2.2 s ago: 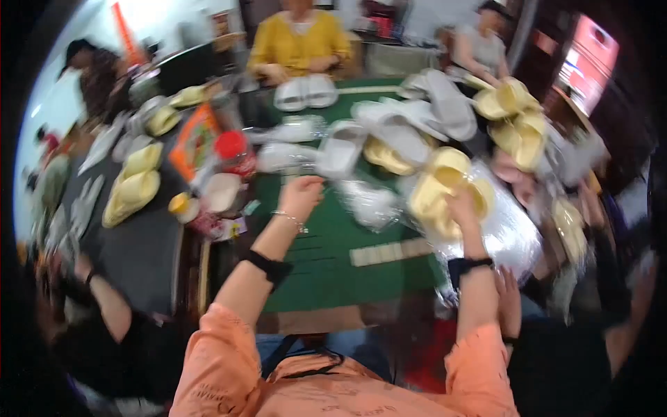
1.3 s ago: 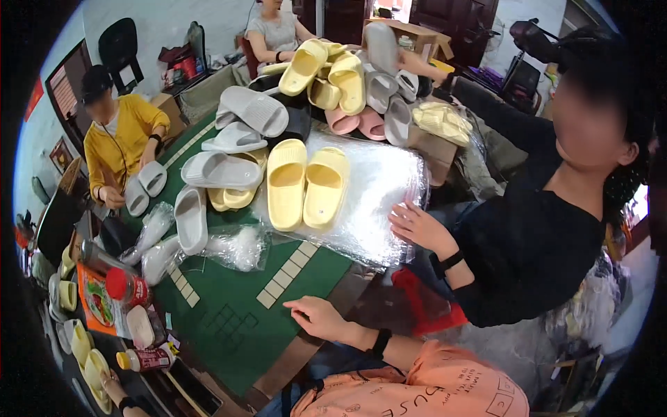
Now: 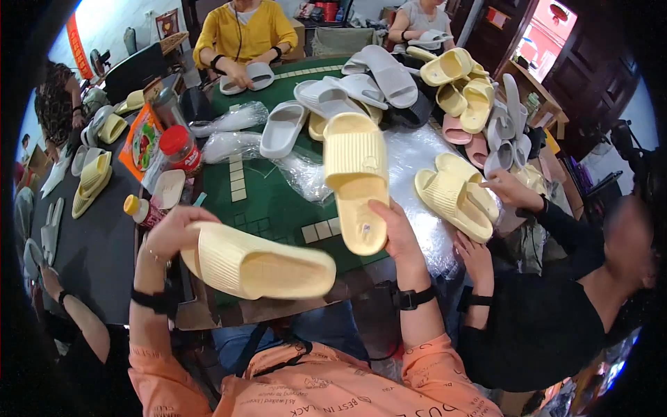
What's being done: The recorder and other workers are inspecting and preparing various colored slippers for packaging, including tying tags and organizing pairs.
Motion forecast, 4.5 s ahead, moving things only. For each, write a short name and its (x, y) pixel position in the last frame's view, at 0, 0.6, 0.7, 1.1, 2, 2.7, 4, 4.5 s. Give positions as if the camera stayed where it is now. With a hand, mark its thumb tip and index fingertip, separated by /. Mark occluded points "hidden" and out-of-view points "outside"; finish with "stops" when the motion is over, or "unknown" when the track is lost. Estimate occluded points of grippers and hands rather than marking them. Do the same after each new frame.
yellow slipper with size sticker: (356, 182) (292, 237) stops
thin clear plastic tie: hidden hidden hidden (328, 185) (344, 236) (244, 240) (247, 231) (276, 242)
left hand: (216, 236)/(219, 226) (262, 180)/(268, 172) (294, 186)/(300, 177) (323, 200)/(330, 184) (333, 217)/(342, 214) (220, 199)/(222, 200) (245, 218)/(247, 220) (235, 209)/(236, 210)
right hand: (368, 203)/(363, 191) (315, 223)/(316, 219) (341, 200)/(344, 202) (330, 193)/(333, 193) (357, 249)/(356, 245) (283, 285)/(273, 284) (243, 237)/(237, 236) (331, 285)/(326, 280)

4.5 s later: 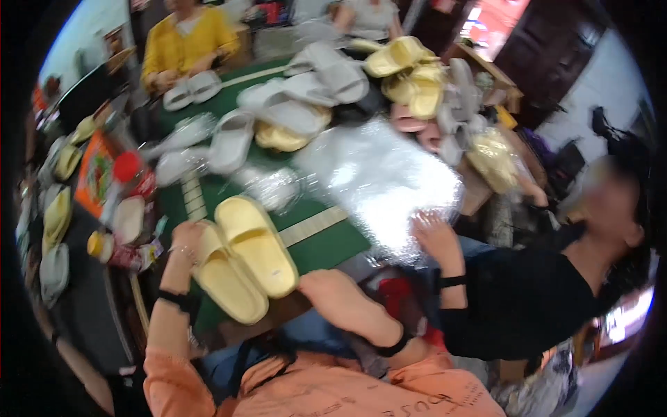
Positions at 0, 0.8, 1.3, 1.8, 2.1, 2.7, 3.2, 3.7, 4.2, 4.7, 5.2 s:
yellow slipper: (227, 276) (227, 276) (227, 276) (227, 276) (227, 276) (227, 276) (227, 276) (227, 276) (227, 276) (227, 276) (218, 286)
yellow slipper with size sticker: (257, 245) (257, 245) (257, 245) (257, 245) (257, 245) (257, 245) (257, 245) (257, 245) (257, 245) (257, 245) (260, 263)
thin clear plastic tie: (250, 255) (259, 265) (260, 250) (251, 228) (245, 223) (243, 209) (234, 210) (235, 211) (241, 208) (235, 209) hidden
left hand: (205, 226)/(206, 226) (236, 214)/(235, 216) (237, 212)/(236, 215) (255, 209)/(255, 213) (240, 204)/(241, 207) (236, 207)/(239, 206) (227, 209)/(233, 207) (228, 209)/(235, 207) (231, 207)/(236, 205) (232, 210)/(236, 208) (103, 214)/(102, 203)
right hand: (312, 292)/(307, 288) (278, 300)/(278, 296) (280, 275)/(284, 272) (262, 260)/(256, 252) (258, 246)/(257, 236) (250, 206)/(251, 206) (242, 213)/(245, 214) (241, 213)/(244, 213) (241, 211)/(243, 210) (237, 210)/(239, 212) (267, 299)/(260, 279)

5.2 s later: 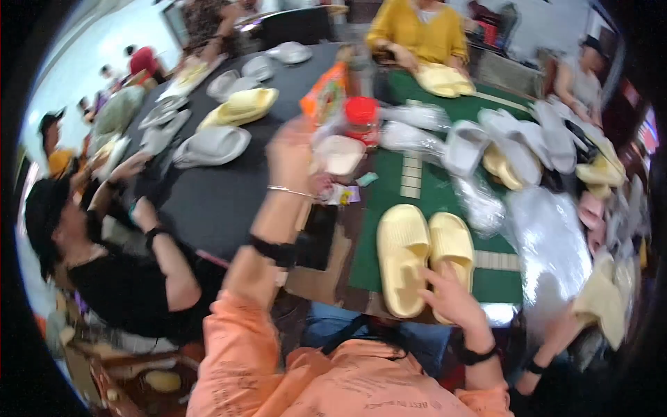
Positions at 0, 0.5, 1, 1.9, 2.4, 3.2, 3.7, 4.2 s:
yellow slipper: (403, 259) (441, 211) (530, 195) stops
yellow slipper with size sticker: (451, 259) (500, 236) (546, 229) (539, 227) stops
light gray slipper: (214, 146) (216, 145) (207, 160) (418, 216) (445, 223) (393, 258) (413, 269) (413, 269)
light gray slipper: (198, 156) hidden hidden (462, 93) (581, 229) (459, 239) (467, 247) (467, 247)
left hand: (308, 133)/(310, 124) (222, 155)/(221, 137) (244, 150)/(241, 138) (380, 269)/(385, 227) (371, 198)/(379, 186) (403, 187)/(403, 177) (463, 223)/(482, 200) (458, 233)/(479, 215)
right hand: (421, 289)/(425, 269) (454, 241)/(472, 216) (518, 208)/(529, 202) (494, 246)/(498, 201) (531, 245)/(530, 230) (446, 257)/(447, 261) (476, 210)/(475, 214) (482, 220)/(480, 225)

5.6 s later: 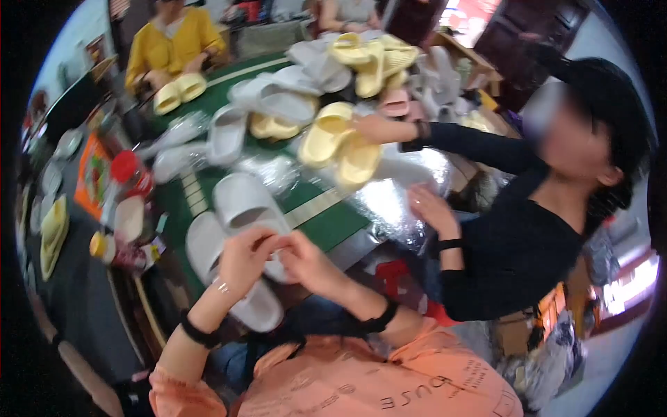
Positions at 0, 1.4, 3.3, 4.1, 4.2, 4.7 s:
thin clear plastic tie: (275, 242) (203, 243) (223, 196) (223, 199) (228, 199) (226, 205)
left hand: (276, 240)/(277, 239) (199, 225)/(202, 228) (215, 193)/(220, 193) (217, 209)/(218, 198) (223, 206)/(222, 197) (228, 209)/(227, 205)
right hand: (280, 249)/(277, 246) (202, 249)/(192, 250) (229, 209)/(231, 207) (228, 202)/(230, 201) (232, 204)/(234, 200) (228, 206)/(230, 206)

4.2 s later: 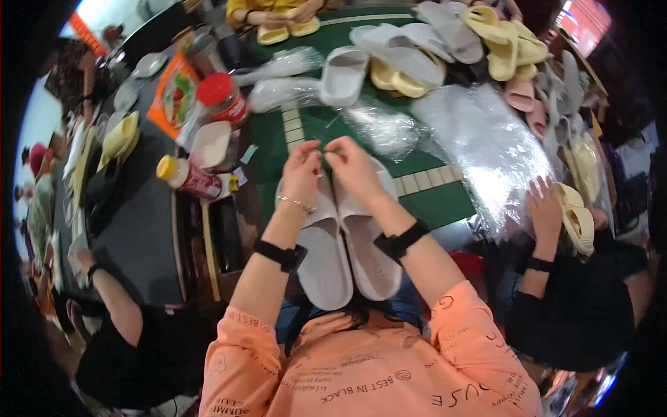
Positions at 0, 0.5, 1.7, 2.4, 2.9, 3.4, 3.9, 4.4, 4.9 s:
light gray slipper: (321, 250) (321, 250) (321, 250) (321, 250) (321, 250) (307, 249) (395, 90) (415, 87) (420, 91)
light gray slipper: (369, 240) (369, 240) (369, 240) (369, 240) (369, 240) (361, 222) (441, 70) (457, 95) (463, 98)
black slipper: (104, 186) (104, 186) (104, 186) (104, 186) (104, 186) (104, 186) (92, 205) (83, 192) (75, 181)
black slipper with size sticker: hidden (99, 217) (99, 217) (99, 217) (99, 217) (99, 217) (94, 199) (90, 180) (87, 163)
left hand: (315, 155)/(315, 145) (319, 159)/(320, 155) (304, 153)/(309, 151) (312, 154)/(317, 153) (318, 152)/(322, 152) (320, 158)/(316, 144) (107, 181)/(110, 175) (109, 185)/(115, 181) (93, 177)/(97, 170)
right hand: (327, 155)/(329, 151) (322, 156)/(323, 157) (321, 158)/(323, 161) (324, 154)/(322, 157) (330, 154)/(331, 151) (326, 257)/(325, 234) (428, 94)/(429, 71) (424, 108)/(430, 93) (395, 156)/(397, 142)

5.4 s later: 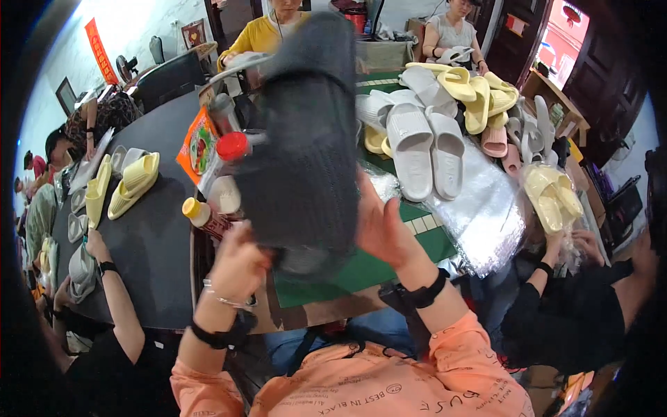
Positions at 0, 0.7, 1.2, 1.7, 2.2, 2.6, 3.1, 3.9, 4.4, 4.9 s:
black slipper: (300, 198) (283, 269) (310, 259) stops
black slipper with size sticker: (311, 89) (363, 223) (358, 252) stops
thin clear plastic tie: hidden hidden hidden (387, 194) (397, 213) (493, 271) (414, 235) (287, 250) (291, 233) (331, 243)
left hand: (254, 251)/(257, 221) (293, 205)/(291, 201) (351, 202)/(353, 189) (370, 222)/(384, 196) (365, 227)/(377, 203) (384, 214)/(390, 197) (410, 244)/(417, 247) (285, 208)/(280, 213) (294, 205)/(294, 209) (316, 194)/(312, 198)
right hand: (383, 199)/(347, 183) (387, 247)/(379, 238) (389, 206)/(391, 209) (383, 201)/(386, 203) (404, 224)/(404, 219) (537, 277)/(531, 278) (422, 231)/(418, 226) (304, 273)/(303, 277) (294, 253)/(293, 260) (371, 268)/(370, 265)

